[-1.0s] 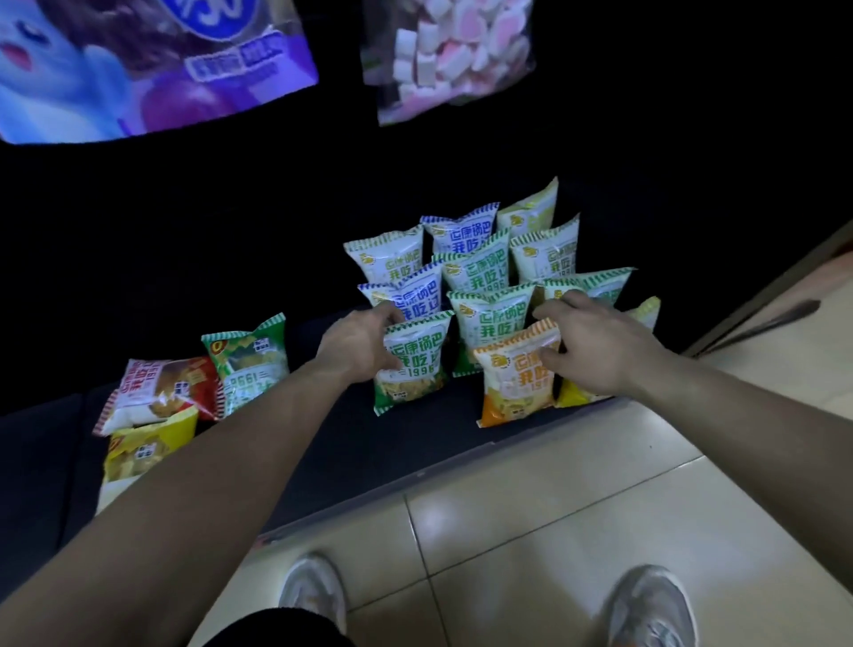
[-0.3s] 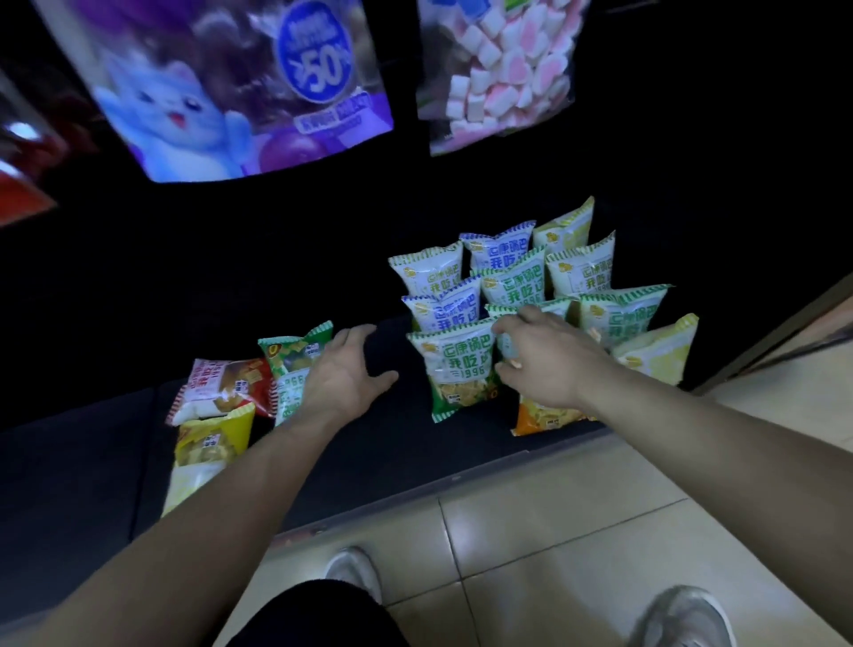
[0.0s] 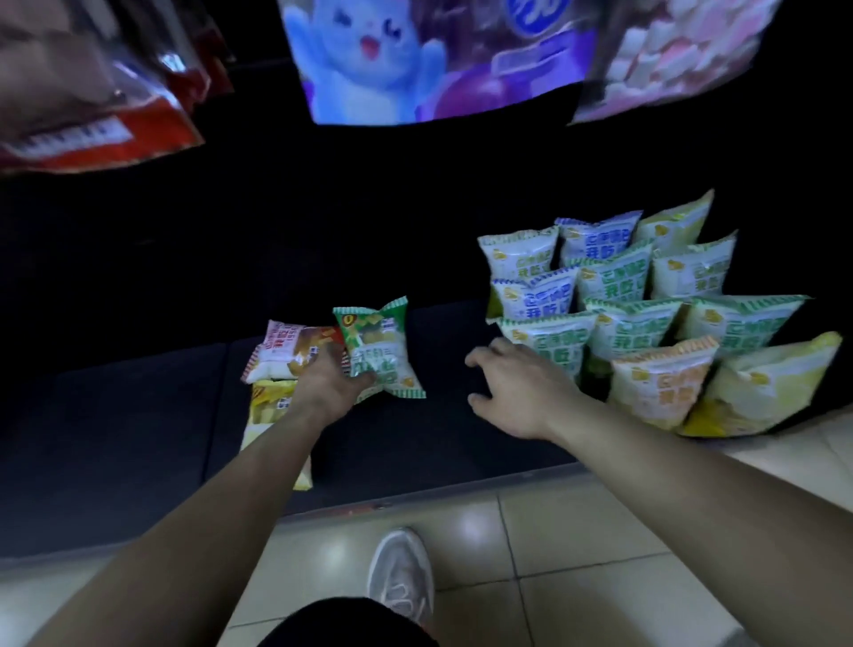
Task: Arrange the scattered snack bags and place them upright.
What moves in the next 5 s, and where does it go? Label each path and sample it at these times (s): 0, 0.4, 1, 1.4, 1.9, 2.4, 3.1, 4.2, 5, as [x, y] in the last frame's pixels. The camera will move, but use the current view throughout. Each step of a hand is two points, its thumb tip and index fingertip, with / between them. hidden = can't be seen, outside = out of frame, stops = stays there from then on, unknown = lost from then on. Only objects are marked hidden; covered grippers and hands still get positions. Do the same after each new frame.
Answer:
green and white snack bag: [378, 350] [385, 346] [408, 395] [411, 432] [426, 395] [539, 383] [575, 410] [559, 400] [559, 400]
yellow and white snack bag: [271, 420] [271, 420] [271, 420] [271, 420] [271, 420] [271, 420] [271, 420] [271, 420] [346, 441]
left hand: [376, 373]/[351, 358] [395, 346]/[345, 341] [405, 429]/[382, 368] [396, 456]/[412, 384] [410, 422]/[379, 368] [525, 395]/[499, 345] [576, 418]/[546, 358] [265, 432]/[227, 418] [328, 461]/[329, 392]
right hand: [465, 390]/[464, 351] [449, 422]/[451, 391] [443, 401]/[442, 347] [432, 464]/[430, 403] [450, 445]/[464, 396] [608, 389]/[618, 333] [742, 403]/[739, 354] [347, 441]/[357, 400] [356, 452]/[362, 389]

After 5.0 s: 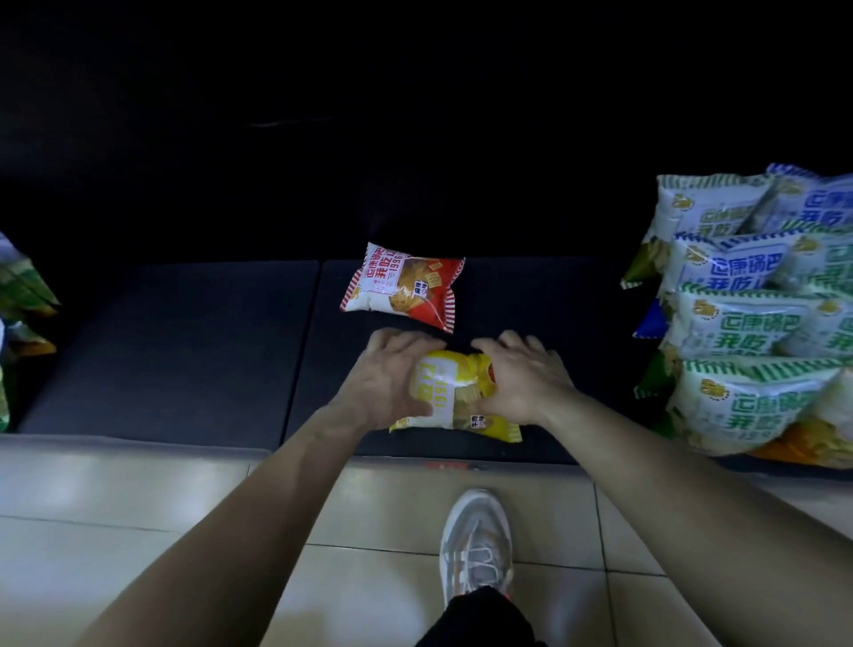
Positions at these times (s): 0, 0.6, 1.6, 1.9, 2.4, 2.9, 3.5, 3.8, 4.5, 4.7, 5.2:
yellow and white snack bag: [453, 394] [482, 364] [606, 232] [604, 231] stops
red and white snack bag: [404, 285] [404, 285] [404, 285] [404, 285] [404, 285] [407, 287] [465, 302] [466, 322] [538, 310] [581, 290] [595, 285]
left hand: [432, 410]/[440, 336] [466, 387]/[438, 361] [597, 239]/[588, 198] [595, 233]/[565, 187] [517, 254]/[479, 216] [388, 283]/[338, 279] [434, 322]/[424, 297] [433, 319]/[437, 297] [537, 318]/[528, 268] [583, 299]/[576, 247] [596, 288]/[586, 230]
right hand: [467, 409]/[476, 339] [510, 412]/[525, 357] [803, 279]/[823, 235] [796, 276]/[816, 235] [732, 275]/[749, 226] [523, 332]/[533, 296] [497, 332]/[510, 278] [467, 335]/[497, 277] [663, 302]/[666, 249] [777, 309]/[784, 252] [845, 307]/outside

